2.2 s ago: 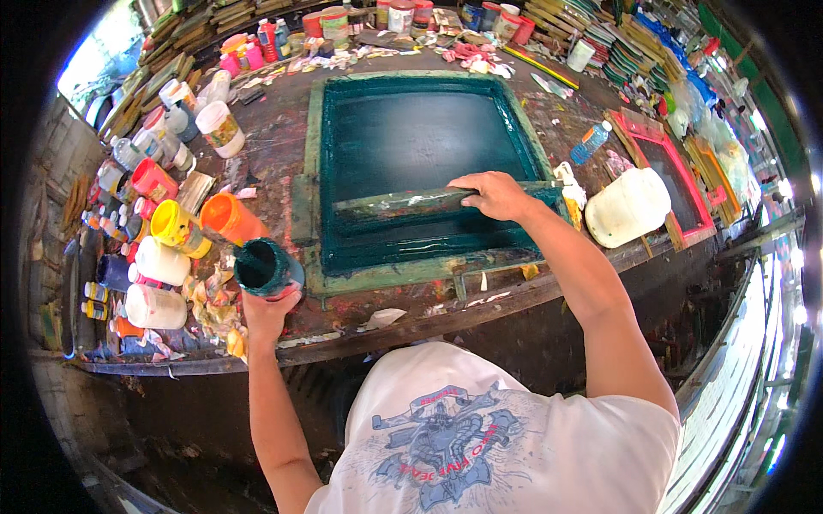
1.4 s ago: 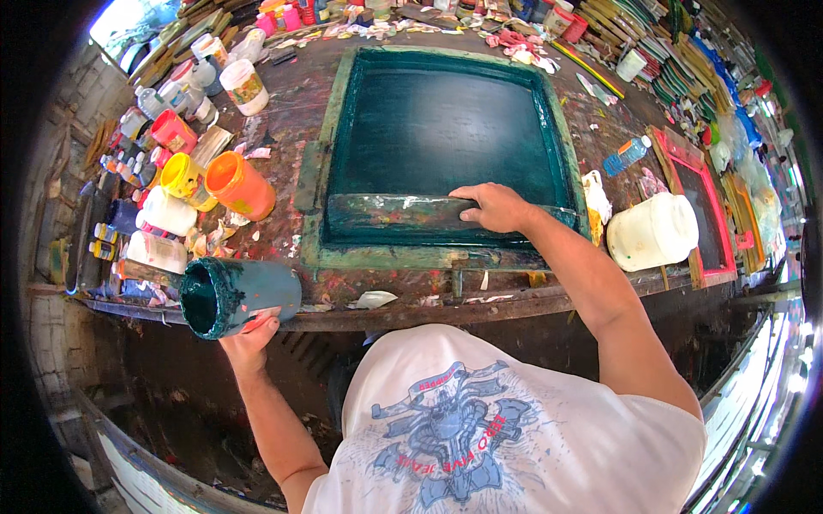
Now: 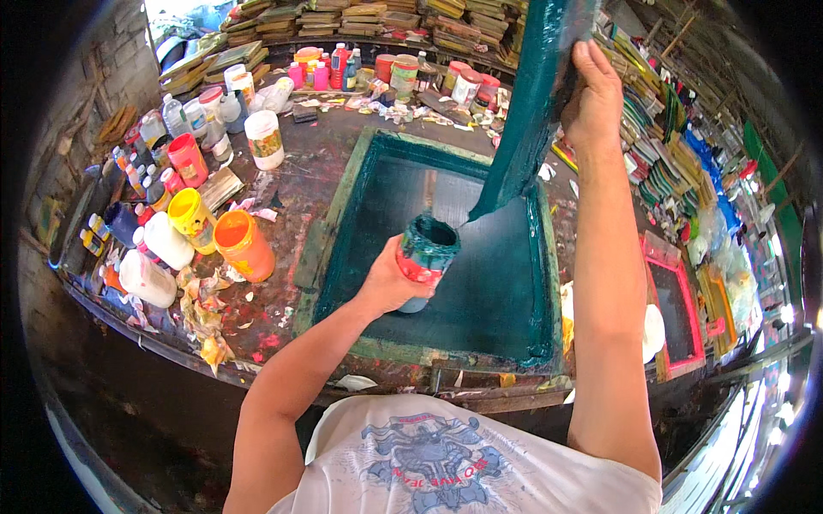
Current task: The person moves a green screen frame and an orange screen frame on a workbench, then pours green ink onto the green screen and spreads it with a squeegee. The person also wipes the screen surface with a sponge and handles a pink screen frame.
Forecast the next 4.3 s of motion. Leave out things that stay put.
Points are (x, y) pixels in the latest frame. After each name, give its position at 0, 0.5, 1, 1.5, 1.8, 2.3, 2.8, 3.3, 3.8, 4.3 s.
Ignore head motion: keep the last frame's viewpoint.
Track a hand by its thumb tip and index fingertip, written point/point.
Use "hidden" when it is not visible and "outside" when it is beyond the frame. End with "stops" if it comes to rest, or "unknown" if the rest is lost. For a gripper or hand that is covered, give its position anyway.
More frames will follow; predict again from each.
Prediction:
long wooden squeegee coated in green ink: (540, 84) (567, 53) (536, 58) (453, 104) (443, 151) (475, 212) (476, 176) (453, 166) (447, 162) (435, 238)
green ink jar with red label and stir stick: (423, 261) (417, 232) (427, 233) (413, 234) (348, 229) (247, 247) (248, 296) (242, 305) (242, 307) (249, 293)
left hand: (434, 292)/(417, 238) (435, 260)/(406, 209) (444, 261)/(415, 209) (436, 271)/(408, 206) (374, 269)/(344, 193) (272, 290)/(246, 226) (274, 318)/(244, 290) (265, 328)/(242, 305) (263, 329)/(246, 307) (270, 317)/(254, 293)
right hand: (576, 41)/(564, 29) (574, 84)/(572, 63) (533, 139)/(553, 119) (505, 202)/(529, 177) (512, 238)/(528, 211) (516, 264)/(527, 248) (488, 190)/(492, 176) (457, 170)/(457, 160) (450, 167)/(442, 157) (448, 243)/(437, 232)

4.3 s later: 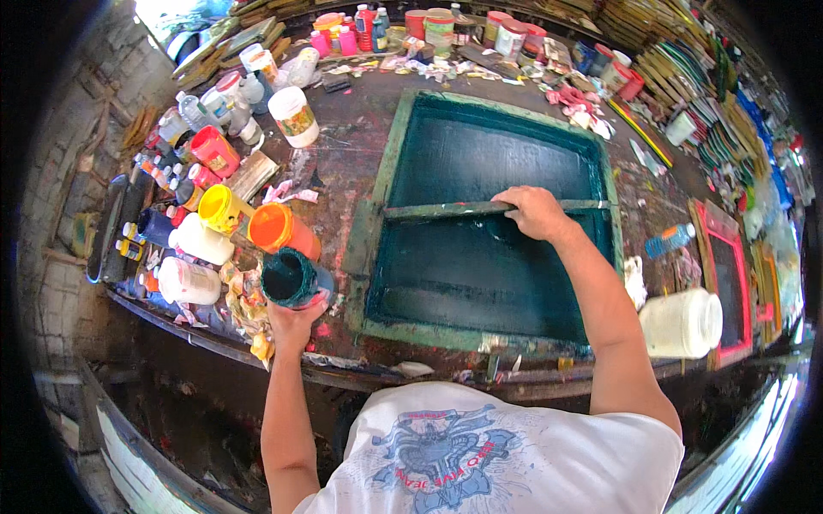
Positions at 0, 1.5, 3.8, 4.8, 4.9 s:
long wooden squeegee coated in green ink: (495, 209) (482, 286) (532, 143) (528, 238) (525, 216)
green ink jar with red label and stir stick: (297, 281) (253, 391) (417, 246) (276, 255) (270, 263)
left hand: (321, 303)/(303, 281) (293, 405)/(257, 378) (447, 272)/(413, 207) (301, 287)/(259, 230) (297, 293)/(254, 242)
right hand: (509, 215)/(496, 203) (490, 274)/(492, 276) (567, 228)/(585, 201) (547, 260)/(553, 235) (538, 234)/(539, 209)

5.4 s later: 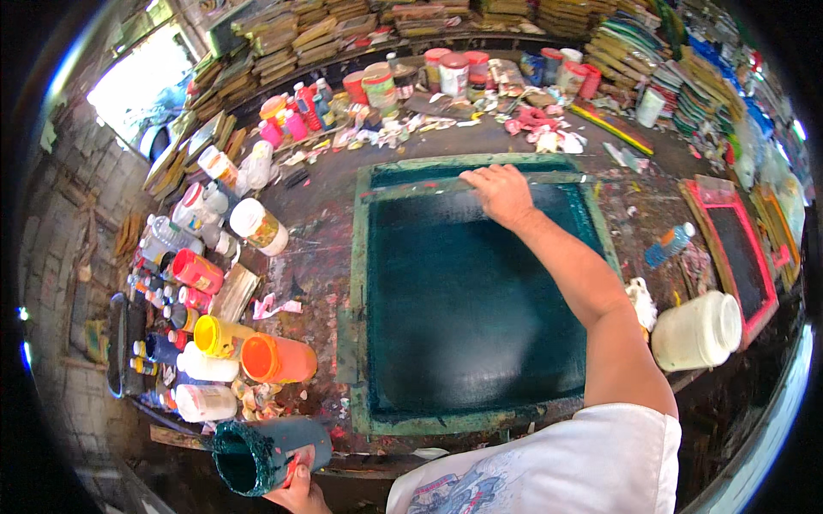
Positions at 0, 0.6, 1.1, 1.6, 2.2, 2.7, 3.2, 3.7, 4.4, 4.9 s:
long wooden squeegee coated in green ink: (482, 184) (480, 174) (497, 193) (517, 274) (502, 353) (500, 363) (498, 358) (519, 142) (721, 69) (639, 129)
green ink jar with red label and stir stick: (270, 454) (279, 467) (282, 499) (283, 499) (313, 511) outside (349, 507) (439, 362) (481, 332) (483, 343)
left hand: (295, 464)/(249, 442) (310, 477)/(271, 459) (308, 513)/(264, 493) outside/(268, 491) outside/(285, 501) outside outside/(320, 498) (473, 379)/(428, 341) (510, 353)/(457, 300) (508, 362)/(458, 310)
right hand: (476, 192)/(465, 177) (493, 180)/(492, 170) (518, 205)/(523, 194) (546, 286)/(553, 269) (536, 357)/(537, 342) (521, 354)/(526, 343) (514, 339)/(516, 343) (540, 106)/(512, 124) (697, 264)/(666, 153) (607, 361)/(620, 300)

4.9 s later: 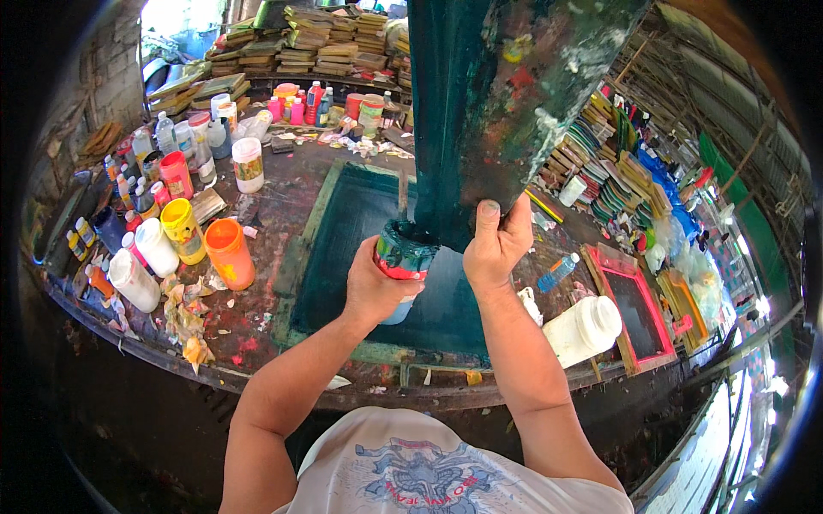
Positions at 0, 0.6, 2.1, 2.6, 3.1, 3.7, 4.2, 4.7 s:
long wooden squeegee coated in green ink: (495, 103) (448, 130) (422, 194) (414, 196) (399, 310) (393, 319) (306, 220) (212, 123)
green ink jar with red label and stir stick: (403, 267) (395, 273) (230, 293) (224, 319) (231, 316) (246, 313) stops
left hand: (419, 284)/(391, 241) (416, 297)/(389, 242) (256, 312)/(220, 293) (244, 336)/(215, 323) (252, 335)/(236, 313) (248, 340)/(220, 305) (189, 241)/(192, 178) (125, 139)/(151, 60)
right hand: (486, 197)/(493, 181) (470, 241)/(483, 220) (434, 203)/(428, 188) (425, 204)/(419, 194) (420, 316)/(413, 305) (409, 313)/(419, 313) (347, 225)/(343, 234) (230, 95)/(213, 112)

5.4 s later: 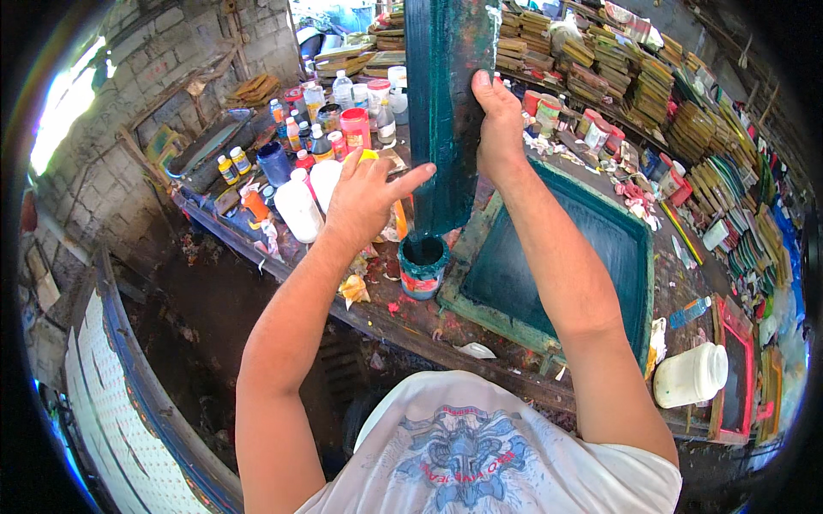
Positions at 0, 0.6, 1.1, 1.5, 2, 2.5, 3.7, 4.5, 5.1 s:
long wooden squeegee coated in green ink: (450, 96) (488, 115) (484, 95) (450, 87) (472, 92) (481, 97) (631, 150) (511, 49) outside
green ink jar with red label and stir stick: (423, 266) (423, 266) (423, 266) (423, 266) (423, 266) (423, 266) (428, 260) (218, 270) (203, 203)
left hand: (384, 192)/(428, 167) (384, 256)/(425, 241) (369, 213)/(380, 191) outside (368, 36)/(419, 23) (403, 253)/(418, 217) (448, 279)/(394, 241) (248, 280)/(193, 255) (215, 209)/(186, 192)
right hand: (476, 70)/(454, 70) (520, 85)/(492, 85) (512, 94)/(490, 92) (483, 98)/(471, 93) (498, 75)/(475, 72) (508, 79)/(486, 78) (652, 155)/(639, 139) (589, 62)/(584, 50) outside

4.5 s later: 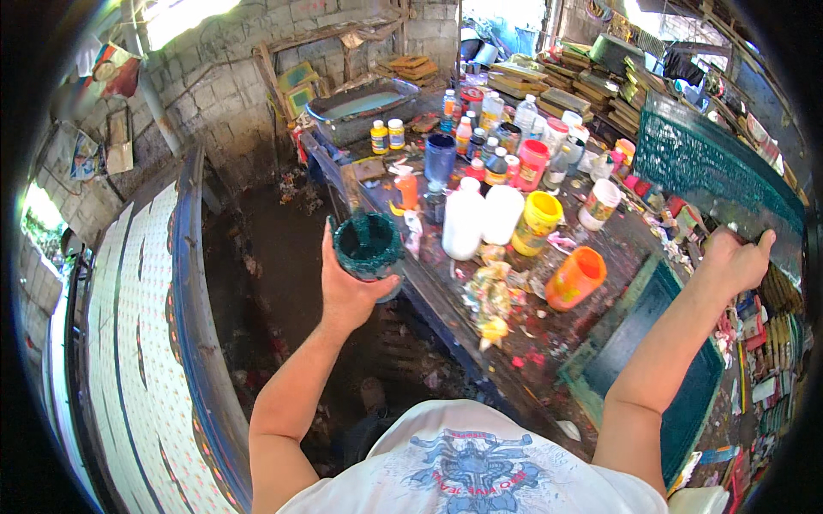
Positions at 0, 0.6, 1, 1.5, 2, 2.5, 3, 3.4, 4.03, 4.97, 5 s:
long wooden squeegee coated in green ink: (720, 180) (609, 40) (553, 67) (477, 46) (324, 29) (302, 63) (292, 74) (300, 70) (331, 75) (313, 69) (313, 69)
green ink jar with red label and stir stick: (369, 254) (347, 159) (412, 142) (414, 145) (425, 150) stops
left hand: (399, 280)/(337, 219) (362, 174)/(333, 140) (416, 155)/(395, 123) (401, 160)/(391, 127) (293, 114)/(297, 102) (274, 89)/(279, 86) (281, 96)/(285, 94) (291, 98)/(294, 96) (334, 99)/(334, 99) (332, 89)/(342, 79) (333, 92)/(343, 80)
right hand: (769, 230)/(768, 214) (660, 47)/(671, 50) (589, 39)/(608, 30) outside (347, 6)/(348, 7) (336, 60)/(337, 62) (331, 96)/(334, 98) (332, 89)/(334, 92) (308, 155)/(317, 160) (300, 198)/(310, 203) (301, 199)/(311, 204)

